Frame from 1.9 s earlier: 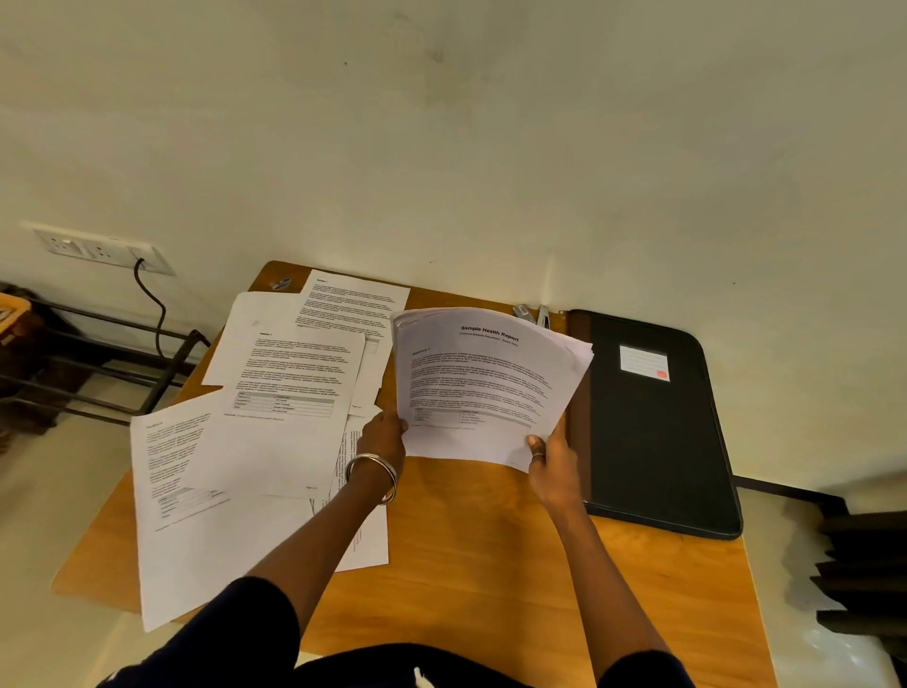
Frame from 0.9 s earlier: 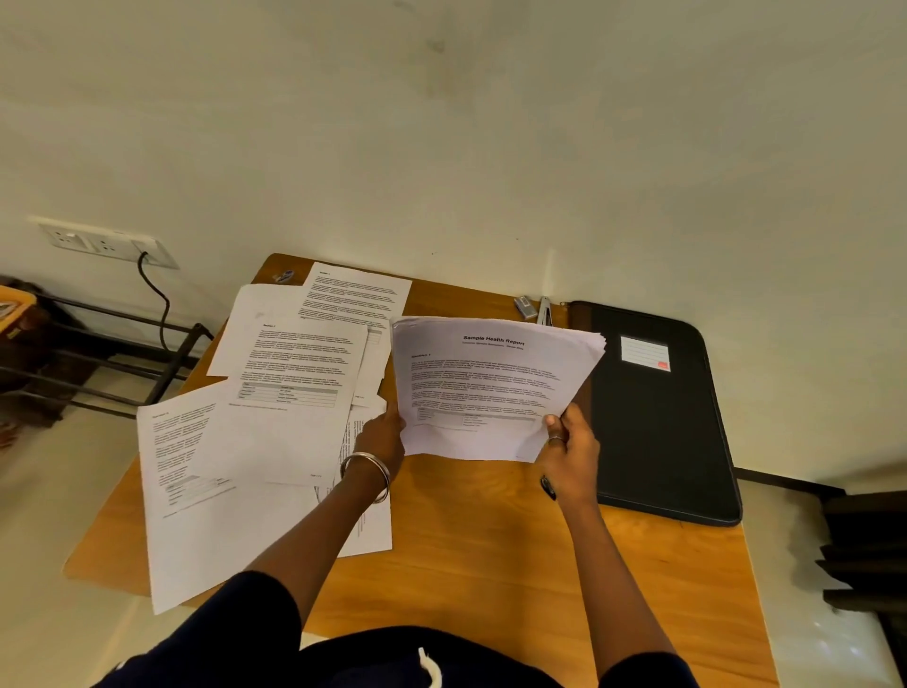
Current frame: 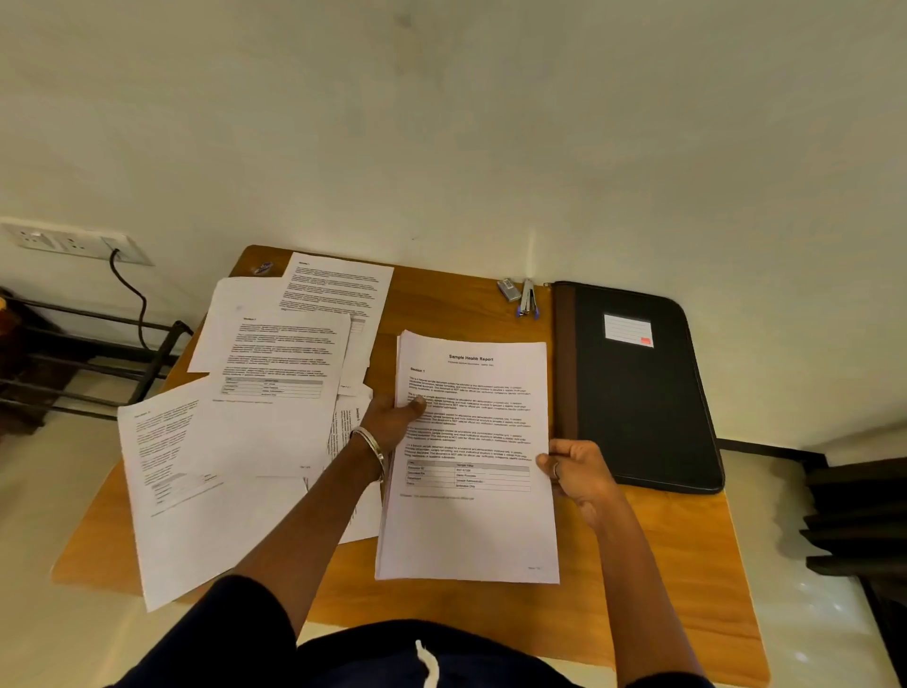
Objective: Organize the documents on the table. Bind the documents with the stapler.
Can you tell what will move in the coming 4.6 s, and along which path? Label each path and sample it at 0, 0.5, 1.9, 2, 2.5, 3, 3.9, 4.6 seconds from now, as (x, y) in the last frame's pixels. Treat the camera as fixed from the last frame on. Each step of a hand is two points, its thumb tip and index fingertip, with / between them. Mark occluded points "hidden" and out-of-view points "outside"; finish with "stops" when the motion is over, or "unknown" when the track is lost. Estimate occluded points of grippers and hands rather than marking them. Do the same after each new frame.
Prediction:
stack of printed health report pages: (471, 454) (466, 456) (473, 367) (472, 366) (472, 378) (477, 482) (460, 530) (454, 521)
left hand: (427, 401)/(427, 395) (421, 411)/(419, 395) (401, 381)/(390, 356) (401, 387)/(393, 362) (391, 392)/(394, 386) (410, 433)/(408, 442) (399, 487)/(389, 495) (400, 478)/(398, 470)
right hand: (538, 455)/(529, 448) (557, 385)/(543, 388) (583, 328)/(566, 317) (580, 330)/(564, 319) (586, 325)/(566, 320) (579, 362)/(568, 363) (523, 501)/(531, 501) (473, 422)/(484, 399)

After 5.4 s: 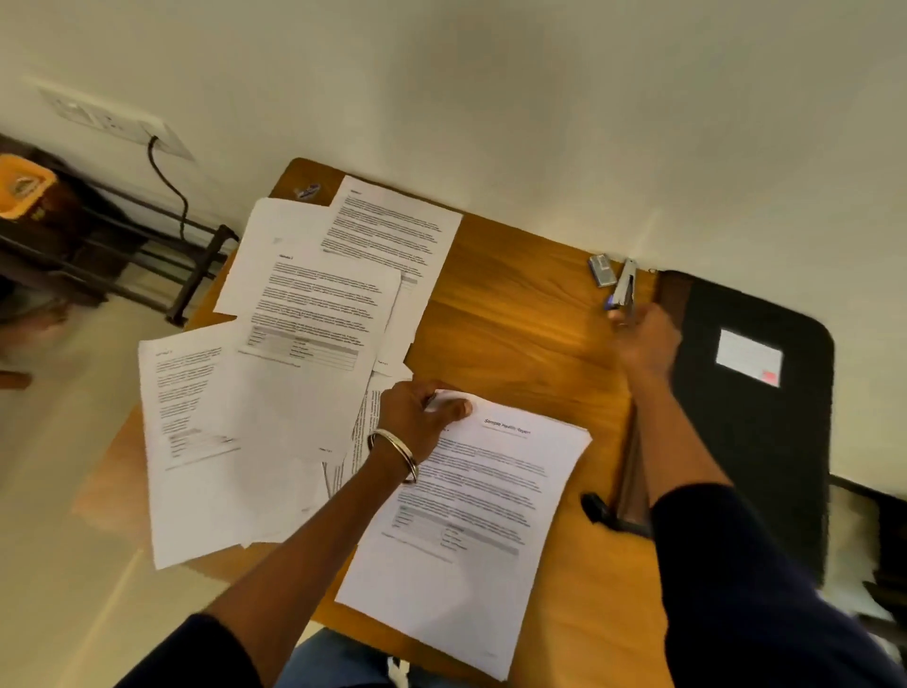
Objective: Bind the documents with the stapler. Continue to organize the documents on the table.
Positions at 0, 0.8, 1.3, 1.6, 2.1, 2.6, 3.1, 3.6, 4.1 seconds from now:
stack of printed health report pages: (465, 522) (452, 519) (432, 543) (427, 570) (444, 581) (462, 553) (508, 503) (508, 498) (509, 485)
silver and blue stapler: (624, 288) (542, 389) (485, 467) (480, 497) (518, 506) (669, 502) (661, 558) (616, 507) (516, 470)
left hand: (469, 400)/(456, 397) (470, 401)/(459, 396) (457, 436)/(449, 423) (463, 469)/(465, 447) (488, 499)/(474, 468) (471, 450)/(453, 439) (474, 418)/(474, 401) (465, 461)/(444, 433) (418, 481)/(413, 459)
right hand: (610, 318)/(619, 317) (513, 401)/(521, 378) (462, 472)/(483, 439) (460, 488)/(482, 459) (490, 490)/(512, 468) (623, 476)/(644, 451) (655, 511)/(609, 491) (566, 504)/(584, 498) (503, 473)/(532, 465)

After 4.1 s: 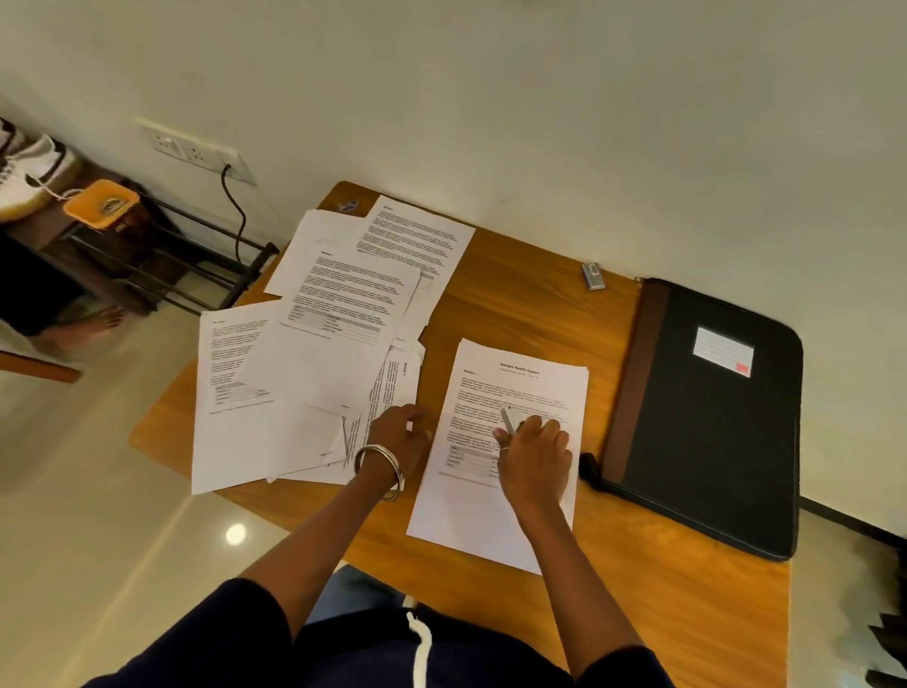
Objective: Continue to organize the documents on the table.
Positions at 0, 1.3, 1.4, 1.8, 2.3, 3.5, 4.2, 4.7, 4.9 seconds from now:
silver and blue stapler: (510, 423) (495, 444) stops
printed sheet with text and table: (329, 326) (291, 313) (288, 312) (264, 299) (220, 283) (144, 288) outside stops
printed sheet with text and table: (385, 390) (385, 390) (385, 390) (385, 390) (385, 390) (352, 394) (210, 218) (256, 286) (265, 312)
left hand: (425, 431)/(422, 415) (233, 344)/(238, 337) (243, 345)/(243, 335) (257, 390)/(255, 336) (268, 349)/(261, 353) (204, 355)/(178, 322) (297, 426)/(297, 357) (207, 312)/(256, 324) (197, 333)/(249, 349)
right hand: (500, 431)/(526, 430) (350, 381)/(392, 383) (356, 376)/(386, 382) (353, 381)/(396, 386) (343, 377)/(378, 351) (378, 375)/(424, 366) (342, 160)/(357, 150) (399, 337)/(403, 339) (394, 368)/(406, 364)

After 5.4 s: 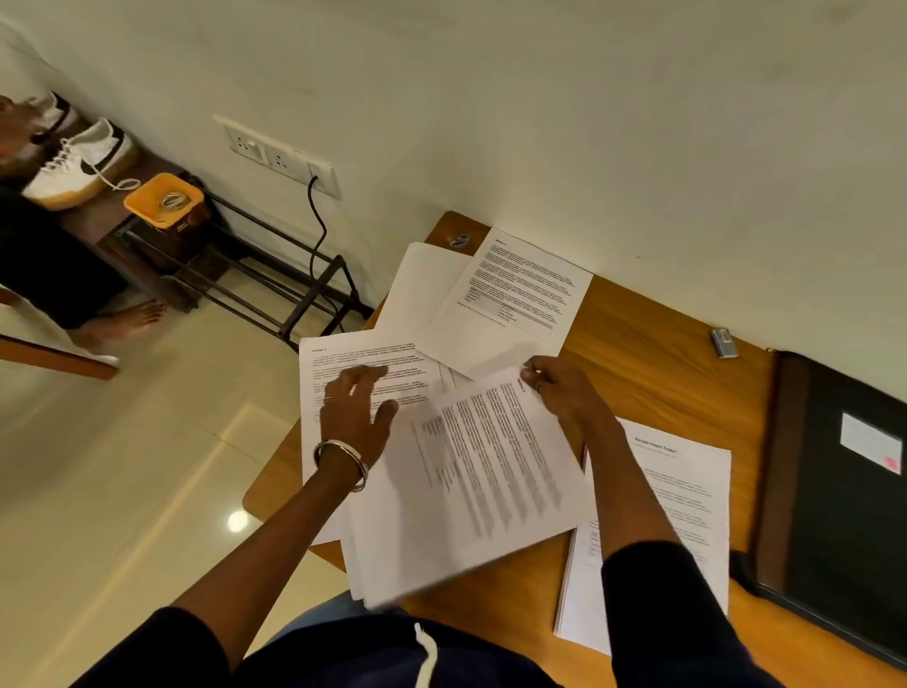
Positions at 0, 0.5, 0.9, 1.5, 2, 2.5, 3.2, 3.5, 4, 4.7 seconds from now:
printed sheet with text and table: (468, 482) (451, 466) (426, 450) (430, 477) stops
internship documentation title sheet: hidden hidden (525, 428) (562, 422) (531, 361) (487, 413) (473, 412) (446, 446) (440, 456) (423, 474)
left hand: (397, 406)/(385, 370) (414, 417)/(408, 402) (385, 413)/(356, 380) (414, 485)/(415, 408) (415, 410)/(416, 396) (395, 444)/(386, 412) (401, 372)/(404, 369) (375, 344)/(374, 342) (367, 351)/(364, 348) (358, 369)/(357, 368)
right hand: (518, 371)/(516, 382) (462, 355)/(461, 358) (520, 423)/(565, 402) (613, 375)/(623, 372) (459, 384)/(465, 356) (469, 448)/(468, 406) (493, 371)/(514, 347) (512, 333)/(521, 300) (512, 340)/(514, 327) (494, 346)/(500, 340)

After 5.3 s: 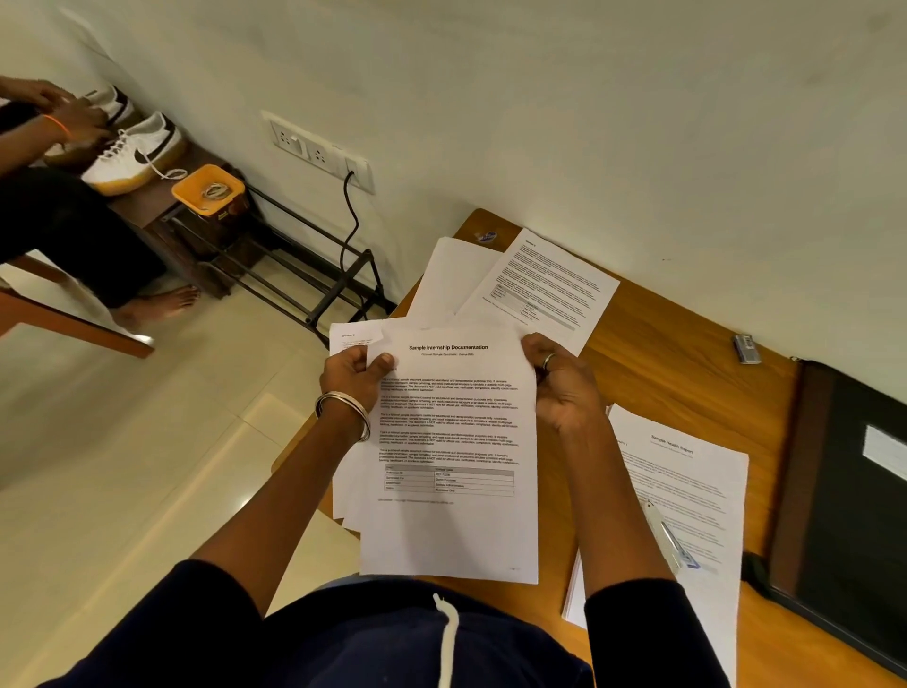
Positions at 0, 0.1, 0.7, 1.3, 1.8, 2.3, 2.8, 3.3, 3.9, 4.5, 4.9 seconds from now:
left hand: (393, 353)/(388, 354) (390, 353)/(386, 355) (384, 355)/(372, 353) (396, 355)/(380, 344) (398, 356)/(379, 343) (399, 340)/(392, 337) (421, 341)/(430, 346) (440, 342)/(445, 352) (443, 337)/(445, 351) (424, 334)/(416, 337) (401, 333)/(384, 336)
right hand: (516, 348)/(523, 336) (515, 347)/(523, 333) (515, 360)/(518, 350) (522, 348)/(525, 340) (529, 355)/(532, 346) (541, 363)/(545, 351) (441, 342)/(442, 312) (455, 343)/(461, 307) (462, 360)/(472, 319) (478, 376)/(476, 340) (499, 378)/(497, 354)

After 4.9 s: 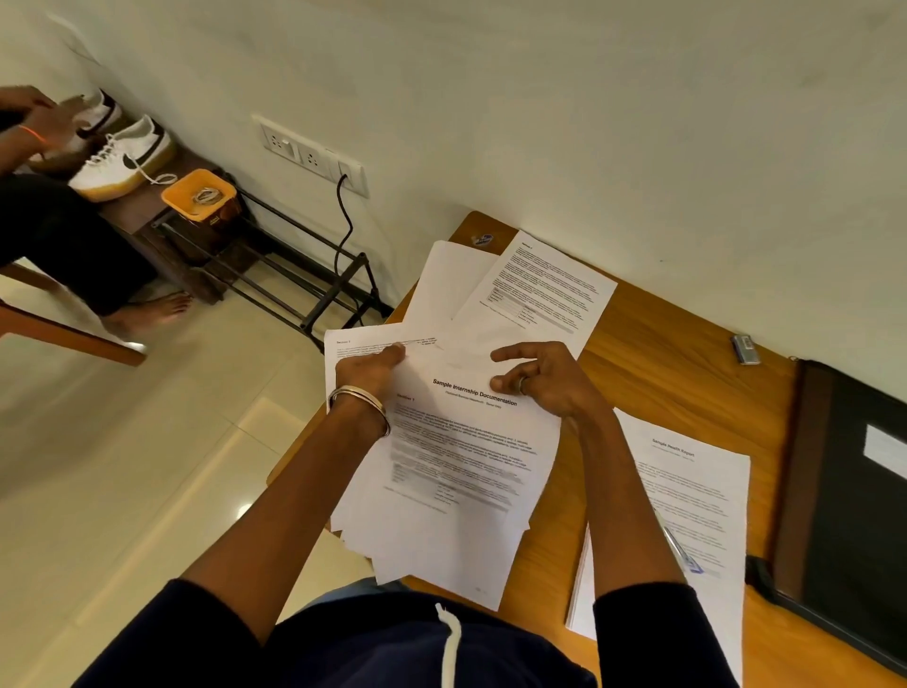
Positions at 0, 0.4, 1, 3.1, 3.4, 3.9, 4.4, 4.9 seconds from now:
printed sheet with text and table: (347, 348) (347, 348) (347, 348) (347, 348) (347, 348) (347, 348) (309, 233) (301, 227)
internship documentation title sheet: (453, 461) (464, 460) (482, 461) hidden (358, 389) (466, 412) (485, 396) (487, 398)
left hand: (398, 341)/(381, 345) (393, 342)/(375, 346) (431, 409)/(426, 410) unknown
right hand: (499, 385)/(496, 360) (527, 374)/(525, 361) (574, 378)/(578, 375) unknown

